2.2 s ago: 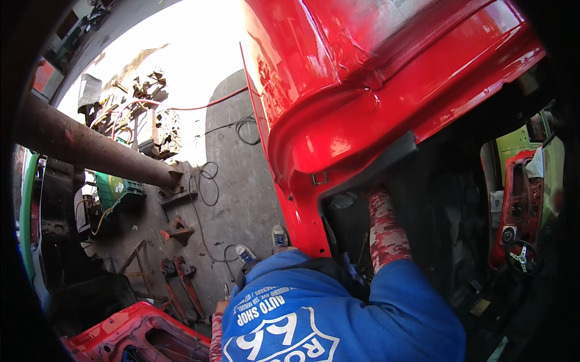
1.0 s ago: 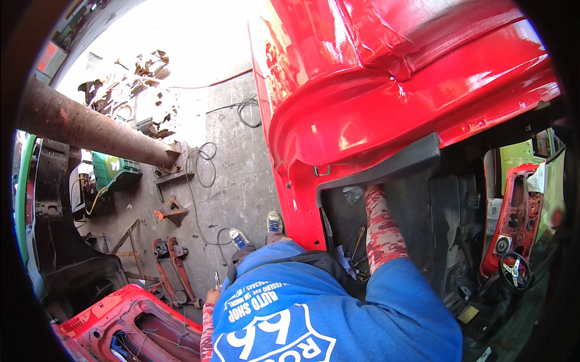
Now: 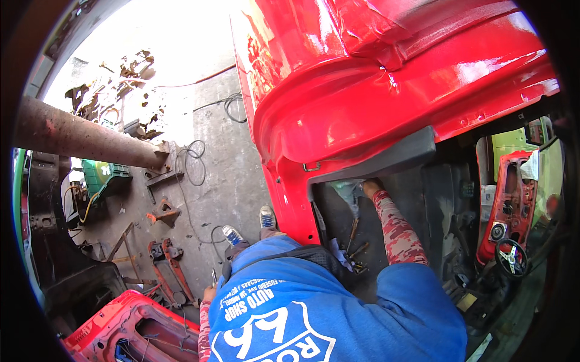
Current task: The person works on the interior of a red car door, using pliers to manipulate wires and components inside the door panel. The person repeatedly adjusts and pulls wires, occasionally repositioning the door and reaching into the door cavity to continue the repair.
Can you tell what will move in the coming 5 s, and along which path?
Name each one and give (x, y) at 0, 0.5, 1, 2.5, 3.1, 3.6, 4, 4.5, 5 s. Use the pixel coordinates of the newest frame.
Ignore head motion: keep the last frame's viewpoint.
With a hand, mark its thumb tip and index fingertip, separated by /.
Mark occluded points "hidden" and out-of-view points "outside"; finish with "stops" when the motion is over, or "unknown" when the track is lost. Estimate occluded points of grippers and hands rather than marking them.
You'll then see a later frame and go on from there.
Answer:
metal pliers with pale green handles: (214, 279) (208, 273) (213, 276) (213, 273) (221, 282) (214, 273) (208, 288) (209, 325) (213, 358)
left hand: (217, 280)/(215, 287) (214, 277)/(213, 283) (217, 281)/(215, 286) (220, 276)/(220, 282) (227, 283)/(227, 290) (220, 274)/(220, 279) (216, 288)/(218, 289) (224, 330)/(219, 321) (229, 361)/(221, 353)
right hand: (360, 178)/(363, 178) (353, 163)/(356, 156) (348, 179)/(351, 170) (343, 175)/(342, 176) (338, 170)/(331, 172) (334, 172)/(326, 174) (267, 211)/(265, 216) (156, 284)/(160, 284) (167, 334)/(169, 329)

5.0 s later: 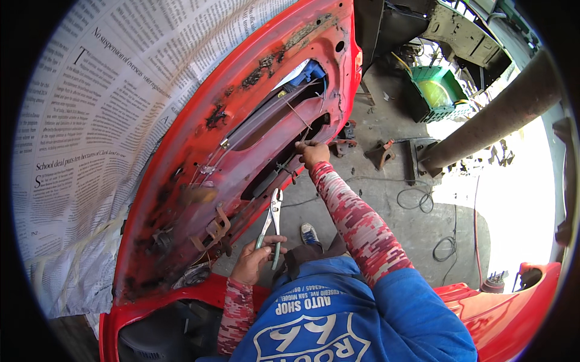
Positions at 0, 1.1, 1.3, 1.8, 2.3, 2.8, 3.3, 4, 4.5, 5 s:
metal pliers with pale green handles: (273, 223) (310, 189) (310, 185) (320, 186) (317, 175) (320, 173) (317, 165) stops
thin door wire: (295, 154) (302, 150) (302, 148) (304, 142) stops
left hand: (268, 249)/(280, 238) (329, 208)/(327, 195) (330, 203)/(329, 191) (332, 203)/(335, 192) (326, 193)/(332, 184) (331, 191)/(338, 183) (319, 180)/(331, 168) (316, 163)/(325, 165) (327, 165)/(333, 170) (326, 168)/(333, 173)
right hand: (297, 143)/(299, 146) (306, 148)/(302, 146) (305, 146)/(305, 145) (308, 140)/(309, 141) (308, 142)/(308, 145) (309, 141)/(304, 146) (311, 144)/(308, 144) (312, 144)/(308, 144) (309, 144)/(313, 148) (309, 144)/(312, 148)

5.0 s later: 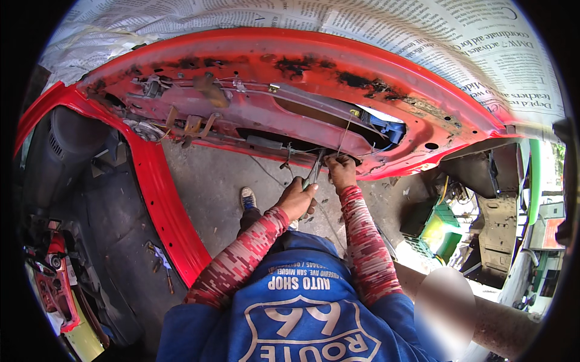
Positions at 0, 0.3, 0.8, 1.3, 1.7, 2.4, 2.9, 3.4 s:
metal pliers with pale green handles: (314, 172) (312, 173) (307, 176) (299, 178) (300, 178) (297, 181) (250, 198) hidden
left hand: (316, 185)/(314, 193) (313, 186)/(303, 189) (307, 191)/(314, 197) (300, 197)/(298, 202) (299, 195)/(293, 206) (297, 199)/(296, 208) (254, 208)/(257, 215) (177, 258)/(181, 258)
right hand: (327, 156)/(325, 160) (329, 158)/(327, 161) (328, 153)/(324, 159) (326, 155)/(323, 158) (325, 154)/(322, 157) (326, 156)/(323, 157) (333, 144)/(331, 148) (338, 152)/(332, 153)

